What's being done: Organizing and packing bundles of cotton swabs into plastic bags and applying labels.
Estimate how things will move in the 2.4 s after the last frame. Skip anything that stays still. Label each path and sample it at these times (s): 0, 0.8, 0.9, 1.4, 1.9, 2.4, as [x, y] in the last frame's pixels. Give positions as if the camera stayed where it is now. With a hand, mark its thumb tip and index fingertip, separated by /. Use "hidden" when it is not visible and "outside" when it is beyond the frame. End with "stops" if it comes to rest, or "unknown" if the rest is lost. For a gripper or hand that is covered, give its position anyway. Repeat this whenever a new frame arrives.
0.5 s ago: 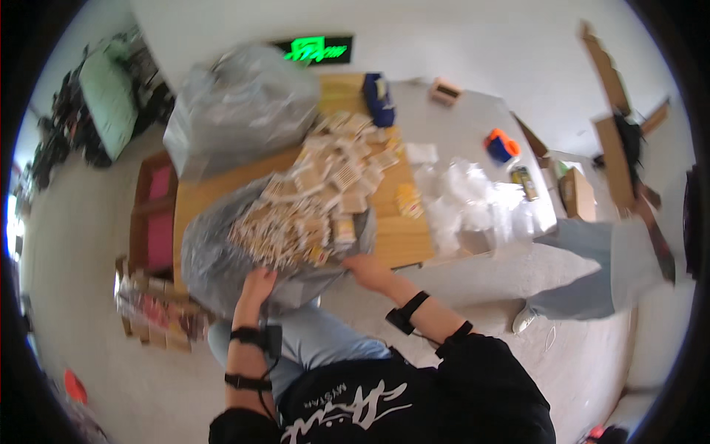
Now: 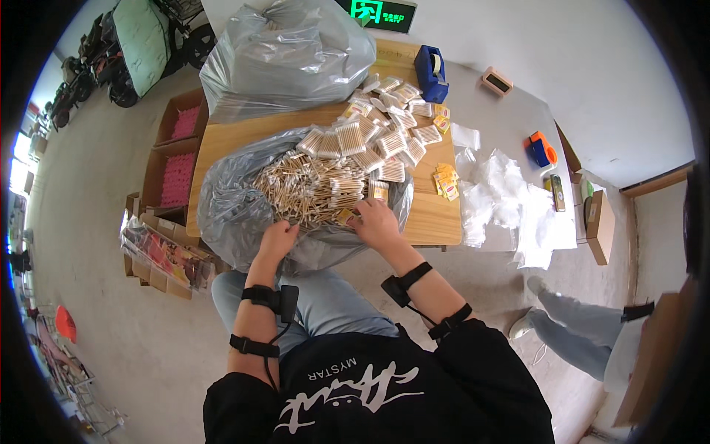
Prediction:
small clear plastic bag: hidden [287, 227] [296, 223] [357, 208] [357, 220] hidden
left hand: [299, 226]/[288, 233] [269, 210]/[271, 220] [275, 206]/[278, 216] [336, 194]/[336, 201] [331, 202]/[335, 208] [323, 211]/[327, 226]
right hand: [355, 221]/[360, 214] [451, 189]/[455, 189] [451, 188]/[456, 187] [380, 199]/[375, 197] [376, 210]/[377, 220] [455, 211]/[449, 216]

